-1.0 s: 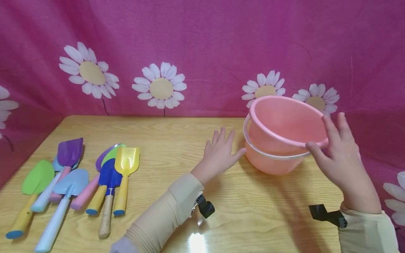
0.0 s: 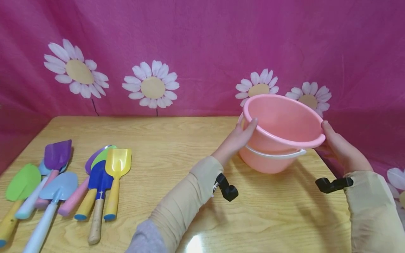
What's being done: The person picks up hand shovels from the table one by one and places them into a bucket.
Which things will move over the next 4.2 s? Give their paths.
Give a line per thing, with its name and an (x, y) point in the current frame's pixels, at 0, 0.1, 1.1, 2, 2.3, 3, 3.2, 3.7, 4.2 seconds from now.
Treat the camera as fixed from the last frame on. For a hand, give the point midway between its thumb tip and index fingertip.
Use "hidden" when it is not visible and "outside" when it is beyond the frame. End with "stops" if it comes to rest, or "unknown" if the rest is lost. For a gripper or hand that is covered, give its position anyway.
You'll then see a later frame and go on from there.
pink plastic bucket: (279, 134) (279, 134) (279, 134) (267, 136) (260, 137) (252, 137) stops
left hand: (250, 115) (250, 115) (251, 119) (240, 122) (232, 121) (223, 120) (222, 122) (213, 137) (198, 150)

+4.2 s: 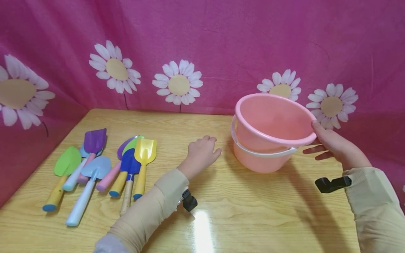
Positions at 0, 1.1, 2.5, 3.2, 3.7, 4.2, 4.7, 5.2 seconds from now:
yellow square-bladed shovel: (144, 165) (144, 165) (144, 165) (148, 158) (153, 161) (164, 155) (181, 146) (192, 140)
left hand: (219, 144) (187, 153) (159, 168) (152, 173) (153, 174) (164, 165) (179, 157) (188, 152)

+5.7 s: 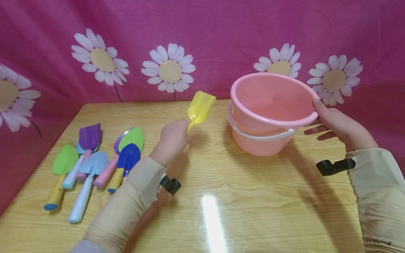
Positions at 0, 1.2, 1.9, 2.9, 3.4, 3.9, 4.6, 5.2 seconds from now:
yellow square-bladed shovel: (192, 124) (215, 101) (245, 99) (240, 91) hidden hidden (246, 104) (246, 104)
left hand: (191, 135) (206, 110) (234, 101) (254, 100) (260, 103) (252, 102) (227, 103) (203, 116)

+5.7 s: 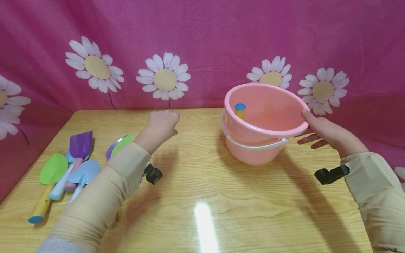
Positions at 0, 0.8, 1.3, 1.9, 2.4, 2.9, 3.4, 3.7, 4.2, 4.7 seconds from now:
dark blue shovel with wooden handle: (121, 181) (121, 181) (121, 181) (121, 181) (121, 181) (121, 181) (121, 177) (121, 175) (130, 140) (147, 121)
left hand: (179, 130) (151, 144) (138, 154) (125, 173) (128, 178) (130, 185) unknown

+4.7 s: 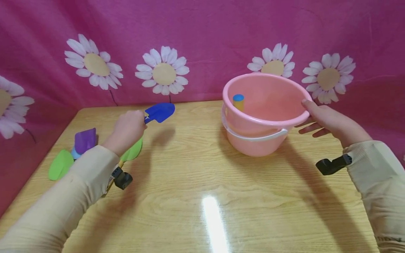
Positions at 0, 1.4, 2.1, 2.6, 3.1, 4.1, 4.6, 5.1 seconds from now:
dark blue shovel with wooden handle: (145, 118) (199, 83) (237, 92) (256, 109) (249, 107) (235, 103) hidden hidden
left hand: (149, 125) (194, 91) (227, 94) (253, 103) (256, 109) (228, 102) (203, 121) (172, 131)

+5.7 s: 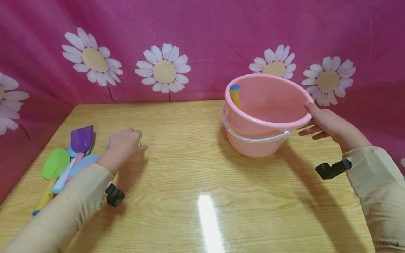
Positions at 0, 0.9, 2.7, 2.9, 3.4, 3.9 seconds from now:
green shovel with yellow handle: (120, 170) (120, 170) (144, 135) (154, 121) (185, 93) (212, 88)
left hand: (148, 142) (123, 165) (145, 143) (152, 133) (178, 107) (203, 101)

